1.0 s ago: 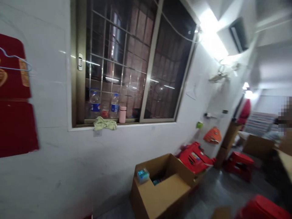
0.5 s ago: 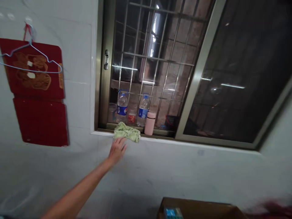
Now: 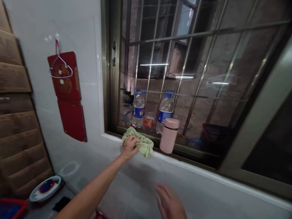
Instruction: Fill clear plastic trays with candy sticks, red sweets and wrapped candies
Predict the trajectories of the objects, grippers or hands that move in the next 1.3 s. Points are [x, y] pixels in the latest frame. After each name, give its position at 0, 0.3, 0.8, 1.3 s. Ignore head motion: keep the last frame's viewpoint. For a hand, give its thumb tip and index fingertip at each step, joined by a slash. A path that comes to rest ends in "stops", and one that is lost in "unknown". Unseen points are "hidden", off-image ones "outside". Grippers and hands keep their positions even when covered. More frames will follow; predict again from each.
light green cloth: [139, 143] [134, 142] stops
left hand: [138, 144]/[139, 142] [130, 133]/[134, 129] [132, 132]/[130, 136] [133, 133]/[132, 137]

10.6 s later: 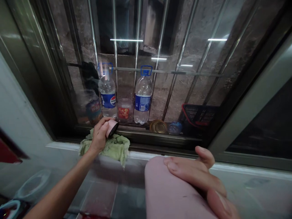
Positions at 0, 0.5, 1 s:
pink thermos lid: [111, 127] [114, 129] [133, 175]
left hand: [107, 123]/[113, 121] [115, 126]/[116, 121] [151, 192]/[144, 149]

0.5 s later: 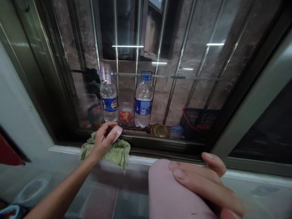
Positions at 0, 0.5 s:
pink thermos lid: [115, 133] [132, 181]
left hand: [116, 130]/[117, 125] [150, 199]/[144, 154]

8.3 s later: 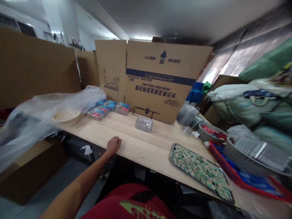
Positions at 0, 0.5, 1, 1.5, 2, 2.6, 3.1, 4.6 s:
stack of clear plastic trays: [144, 124] [144, 124] [144, 124] [143, 126] [144, 128] [146, 138] [147, 147] [145, 150]
left hand: [120, 139]/[119, 142] [122, 139]/[120, 142] [133, 134]/[131, 136] [135, 128]/[133, 132] [142, 124]/[136, 125] [142, 128]/[141, 128] [142, 134]/[140, 133] [147, 136]/[147, 139]

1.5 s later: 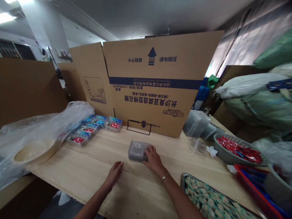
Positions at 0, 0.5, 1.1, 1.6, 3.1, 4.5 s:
stack of clear plastic trays: [139, 151] [139, 159] [142, 178] [143, 195] [141, 201] [150, 189]
left hand: [124, 162]/[125, 165] [133, 157]/[127, 156] [134, 163]/[133, 159] [134, 176]/[133, 168] [140, 186]/[141, 186] [144, 161]/[145, 156]
right hand: [144, 163]/[143, 154] [147, 172]/[147, 168] [148, 167]/[151, 172] [148, 178]/[151, 184] [150, 183]/[151, 188] [181, 153]/[185, 159]

